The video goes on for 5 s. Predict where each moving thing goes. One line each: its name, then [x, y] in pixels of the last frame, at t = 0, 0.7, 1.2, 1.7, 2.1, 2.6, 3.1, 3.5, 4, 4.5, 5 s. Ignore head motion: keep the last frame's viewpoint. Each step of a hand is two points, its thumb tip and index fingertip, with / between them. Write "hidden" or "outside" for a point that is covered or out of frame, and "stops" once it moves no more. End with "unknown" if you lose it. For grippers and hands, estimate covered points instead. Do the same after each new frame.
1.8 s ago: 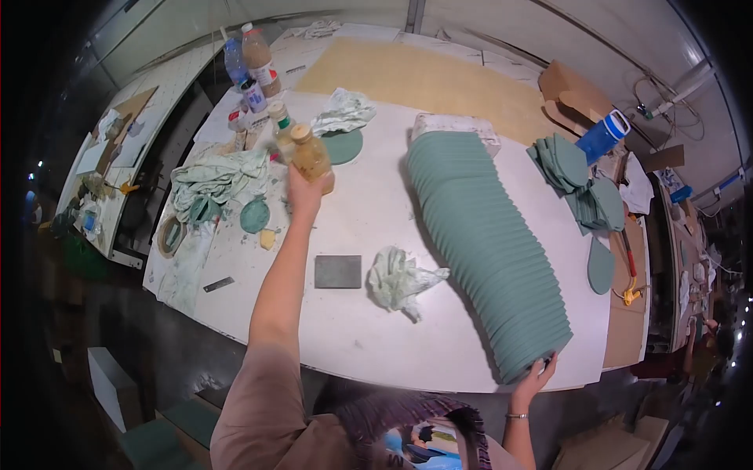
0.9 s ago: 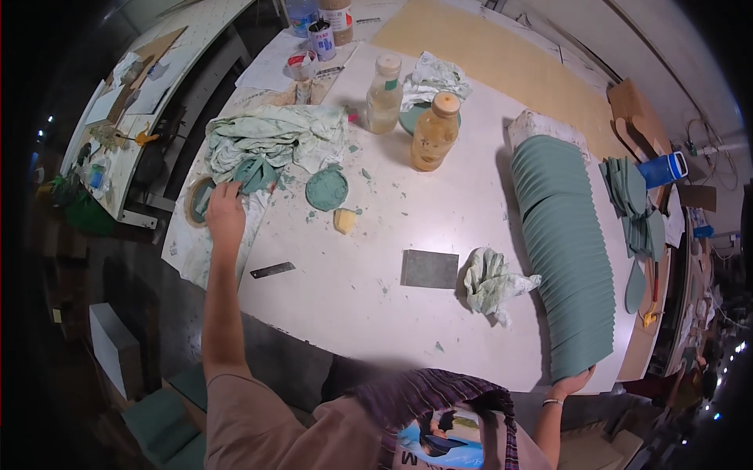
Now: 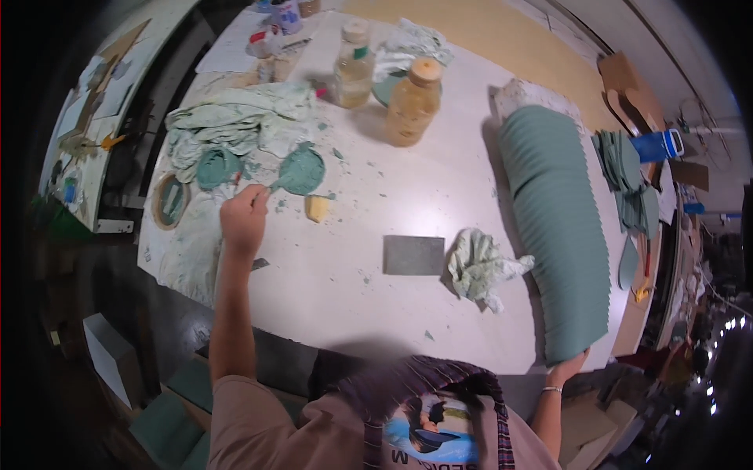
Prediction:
putty-coated metal spatula: [282, 182] [257, 176] [274, 183] [278, 189] [273, 188] [279, 188] [278, 186] [287, 194] [291, 214] [300, 217] [305, 210]
small yellow sponge: [318, 208] [318, 208] [318, 208] [318, 208] [286, 215] [244, 209] stops
round cup of green putty: [301, 172] [301, 172] [301, 172] [301, 172] [301, 172] [294, 171] [296, 171] [308, 179] [320, 194] stops
left hand: [266, 193]/[264, 193] [244, 187]/[246, 186] [258, 191]/[257, 190] [264, 201]/[265, 202] [260, 199]/[260, 198] [268, 200]/[264, 203] [263, 198]/[259, 196] [278, 181]/[274, 179] [287, 171]/[291, 169] [286, 224]/[283, 215] [293, 217]/[289, 218]
right hand: [583, 350]/[587, 342] [571, 366]/[583, 358] [361, 224]/[364, 195] [314, 221]/[319, 187] [302, 233]/[301, 211] [296, 200]/[315, 147] [297, 195]/[316, 148] [309, 201]/[328, 154] [327, 217]/[333, 167] [331, 221]/[334, 172] [329, 225]/[336, 174]

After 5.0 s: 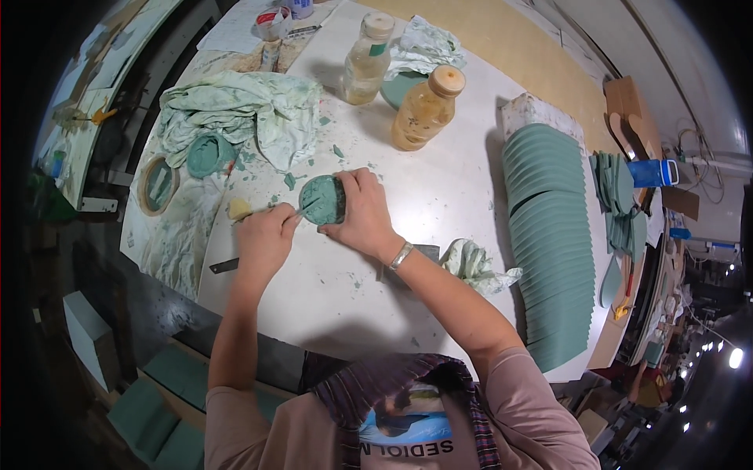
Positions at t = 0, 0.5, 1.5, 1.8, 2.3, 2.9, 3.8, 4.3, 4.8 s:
left hand: [292, 216]/[287, 216] [288, 212]/[286, 214] [288, 205]/[285, 213] [293, 200]/[289, 208] [298, 201]/[294, 207] [299, 210]/[301, 209] [293, 213]/[298, 208] [298, 209]/[297, 211] [292, 201]/[291, 203]

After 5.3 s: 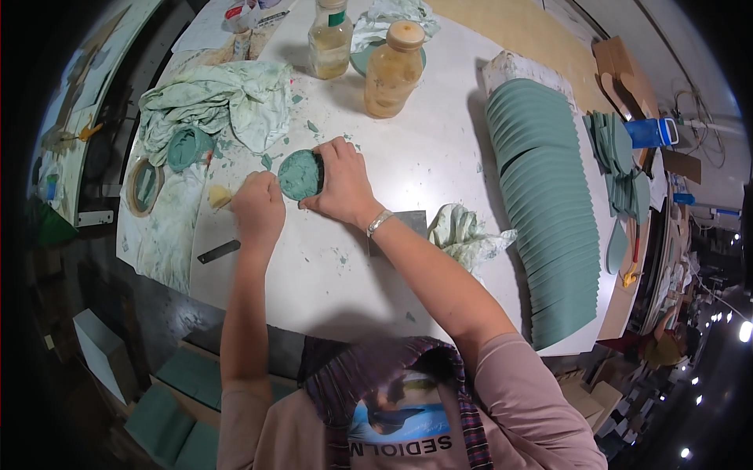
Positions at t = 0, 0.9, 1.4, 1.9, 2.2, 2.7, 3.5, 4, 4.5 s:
putty-coated metal spatula: [284, 180] [277, 175] [288, 180] [288, 181] [291, 187] [288, 185] [286, 186] [288, 188] [296, 190]
left hand: [273, 178]/[272, 182] [265, 181]/[265, 183] [278, 183]/[279, 185] [278, 194]/[281, 194] [276, 199]/[280, 199] [283, 192]/[282, 196] [278, 190]/[277, 193] [280, 193]/[281, 193] [286, 198]/[288, 198]

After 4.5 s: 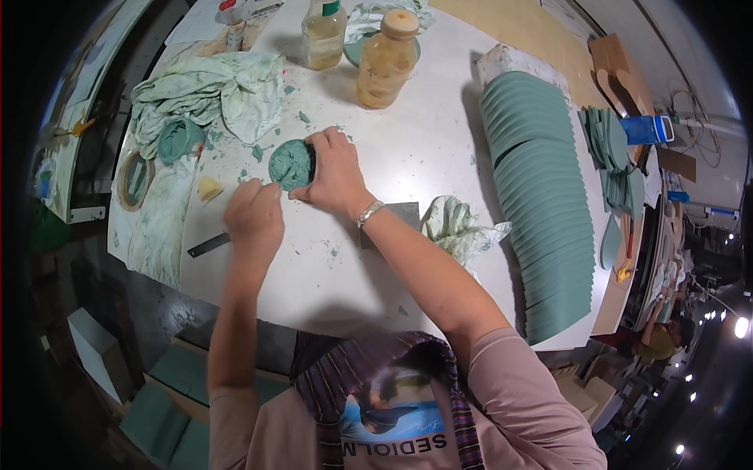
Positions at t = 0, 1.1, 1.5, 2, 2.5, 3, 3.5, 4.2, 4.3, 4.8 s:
putty-coated metal spatula: [284, 182] [282, 187] [277, 186] [283, 187] [268, 171] [280, 184] [271, 182] [276, 182] [276, 181] [268, 175]
left hand: [273, 191]/[275, 191] [273, 204]/[278, 197] [271, 202]/[273, 201] [273, 194]/[273, 194] [266, 188]/[267, 189] [269, 197]/[268, 198] [262, 194]/[258, 197] [265, 192]/[264, 194] stops

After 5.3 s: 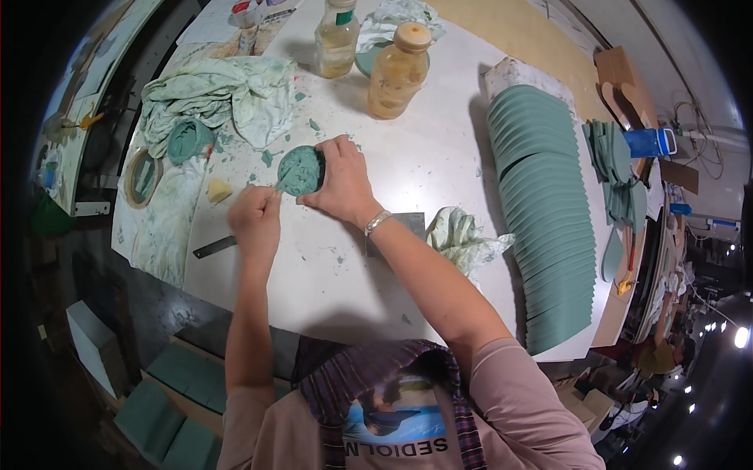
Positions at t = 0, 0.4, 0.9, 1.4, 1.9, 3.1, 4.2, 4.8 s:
putty-coated metal spatula: [282, 184] [285, 188] [284, 185] [294, 170] [293, 171] [287, 188] stops
left hand: [277, 195]/[272, 199] [278, 194]/[277, 198] [277, 194]/[275, 200] [289, 179]/[287, 185] [287, 183]/[283, 187] [278, 197]/[274, 202] stops

